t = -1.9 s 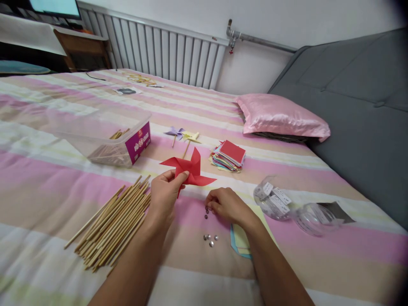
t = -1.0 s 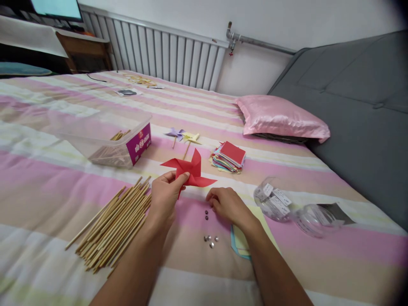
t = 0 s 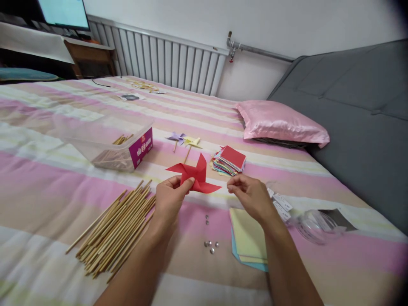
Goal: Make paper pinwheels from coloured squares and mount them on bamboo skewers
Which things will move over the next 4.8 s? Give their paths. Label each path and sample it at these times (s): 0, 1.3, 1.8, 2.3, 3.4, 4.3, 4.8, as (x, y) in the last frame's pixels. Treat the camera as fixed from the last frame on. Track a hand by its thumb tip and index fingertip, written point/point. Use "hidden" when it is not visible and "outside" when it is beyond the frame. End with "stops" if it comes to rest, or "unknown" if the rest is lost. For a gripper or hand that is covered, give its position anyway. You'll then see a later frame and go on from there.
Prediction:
red paper pinwheel: (193, 177) (207, 180) (208, 180) (209, 183) (211, 184) (209, 184) (211, 188)
silver thumbtack: (228, 185) (208, 187) (208, 190) (209, 190) (211, 190) (210, 189) (210, 193)
left hand: (196, 178)/(194, 182) (209, 185)/(206, 193) (209, 186)/(208, 190) (211, 187)/(209, 187) (213, 189)/(213, 183) (213, 190)/(210, 192) (212, 193)/(210, 196)
right hand: (229, 187)/(227, 188) (211, 186)/(211, 189) (211, 185)/(215, 173) (211, 187)/(208, 180) (212, 187)/(208, 178) (212, 186)/(207, 179) (210, 191)/(208, 188)

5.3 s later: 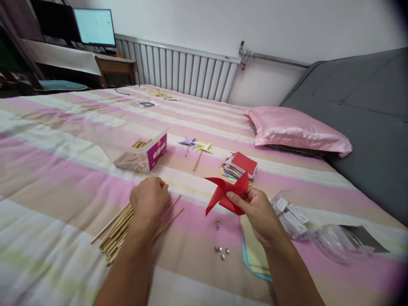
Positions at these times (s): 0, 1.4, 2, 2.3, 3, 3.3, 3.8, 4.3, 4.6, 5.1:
red paper pinwheel: (228, 193) (242, 187) (240, 207) (239, 206) (241, 203) stops
bamboo skewer: hidden (190, 179) (217, 186) (220, 189) (224, 189) (223, 189) (224, 190) (223, 191) (223, 191) (226, 195)
left hand: (166, 186)/(166, 192) (200, 178)/(197, 178) (215, 187)/(217, 189) (217, 191)/(219, 191) (222, 194)/(223, 192) (220, 194)/(222, 190) (219, 195)/(222, 191) (220, 194)/(224, 190) (220, 195)/(224, 190) (224, 198)/(230, 193)
right hand: (228, 192)/(225, 188) (242, 187)/(238, 182) (244, 199)/(245, 199) (244, 198)/(246, 199) (244, 197)/(247, 197) (244, 198)/(246, 197) (246, 197)/(247, 199) (246, 197)/(249, 197) (247, 196)/(251, 198) (251, 198)/(257, 199)

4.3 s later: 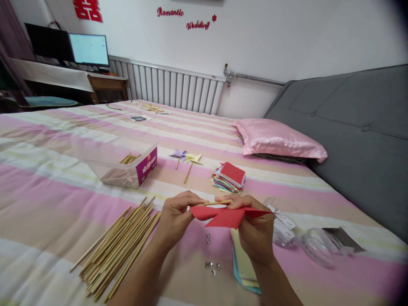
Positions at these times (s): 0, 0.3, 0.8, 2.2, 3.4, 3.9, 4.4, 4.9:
red paper pinwheel: (224, 216) (224, 215) (226, 216) (223, 173) (225, 176) (222, 173) (221, 171) (226, 177)
left hand: (206, 207)/(209, 203) (206, 208)/(209, 203) (210, 211)/(214, 206) (216, 207)/(217, 214) (217, 209)/(217, 215) (215, 207)/(215, 212) (214, 205)/(214, 210) (216, 208)/(217, 216)
right hand: (228, 208)/(230, 209) (229, 208)/(231, 209) (231, 210)/(236, 211) (237, 186)/(237, 188) (251, 195)/(242, 174) (243, 199)/(230, 179) (236, 202)/(222, 184) (257, 194)/(253, 170)

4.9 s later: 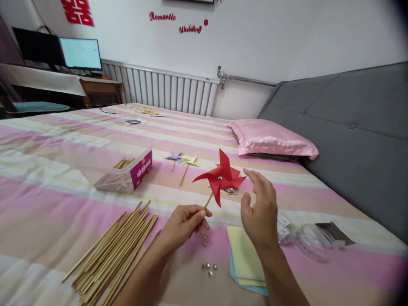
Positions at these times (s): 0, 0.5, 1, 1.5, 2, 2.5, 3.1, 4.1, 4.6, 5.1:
red paper pinwheel: (220, 178) (218, 177) (214, 170) (215, 170) (215, 170) (218, 173) (216, 172) (228, 183) (234, 189) (236, 191)
bamboo skewer: (206, 207) (204, 206) (203, 200) (204, 200) (204, 200) (205, 203) (203, 203) (209, 209) (212, 213) (212, 213)
silver thumbtack: (220, 178) (218, 177) (214, 170) (215, 170) (215, 170) (218, 173) (215, 173) (228, 183) (232, 190) hidden
left hand: (210, 210)/(211, 217) (208, 209)/(210, 216) (209, 204)/(210, 208) (208, 205)/(210, 208) (209, 205)/(210, 208) (210, 206)/(211, 211) (207, 206)/(209, 211) (212, 214)/(214, 221) (213, 218)/(216, 227) (212, 219)/(214, 230)
right hand: (250, 194)/(245, 170) (242, 196)/(231, 182) (280, 176)/(252, 162) (278, 177)/(250, 165) (277, 177)/(249, 167) (256, 182)/(244, 171) (224, 193)/(216, 185) (238, 188)/(241, 177) (236, 190)/(234, 182) (235, 191)/(233, 182)

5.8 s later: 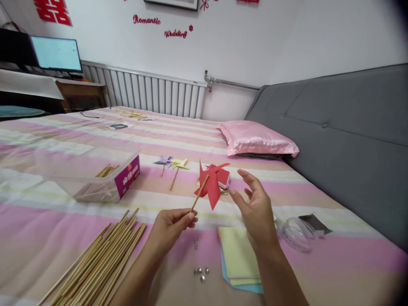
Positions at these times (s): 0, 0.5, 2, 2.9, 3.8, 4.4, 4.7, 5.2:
red paper pinwheel: (211, 178) (208, 177) (210, 178) (188, 169) (184, 169) (195, 164) (197, 158) (161, 153)
bamboo skewer: (193, 207) (192, 208) (193, 209) (184, 202) (182, 202) (193, 198) (197, 186) (162, 174)
silver thumbtack: hidden hidden hidden (188, 169) (184, 169) (195, 164) (197, 157) (161, 153)
left hand: (196, 214)/(198, 215) (196, 213)/(196, 215) (198, 213)/(197, 216) (188, 204)/(193, 208) (186, 205)/(190, 208) (182, 206)/(186, 205) (178, 208)/(186, 212) (170, 206)/(179, 213)
right hand: (231, 188)/(238, 171) (228, 188)/(228, 186) (219, 193)/(218, 182) (218, 195)/(218, 198) (179, 227)/(178, 227) (188, 213)/(190, 215) (191, 198)/(194, 201) (160, 179)/(161, 182)

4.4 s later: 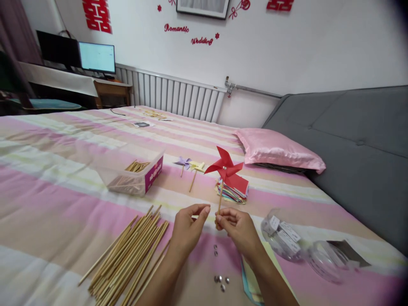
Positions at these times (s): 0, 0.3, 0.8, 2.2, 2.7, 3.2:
red paper pinwheel: (224, 167) (225, 161) (187, 153) (159, 159) stops
bamboo skewer: (220, 201) (222, 190) (186, 173) hidden hidden (163, 172)
silver thumbtack: (224, 167) (224, 161) (187, 153) hidden hidden hidden
clear plastic box with purple label: (129, 173) (129, 173) (129, 173) (124, 177) (105, 180) (110, 179)
left hand: (211, 207)/(212, 207) (207, 209)/(213, 214) (200, 206)/(206, 213) (179, 199)/(186, 203) (171, 199)/(178, 202) (171, 199)/(178, 203)
right hand: (216, 215)/(215, 217) (217, 201)/(218, 204) (184, 178)/(184, 181) (141, 163)/(140, 173) (126, 166)/(128, 171) (158, 178)/(163, 176)

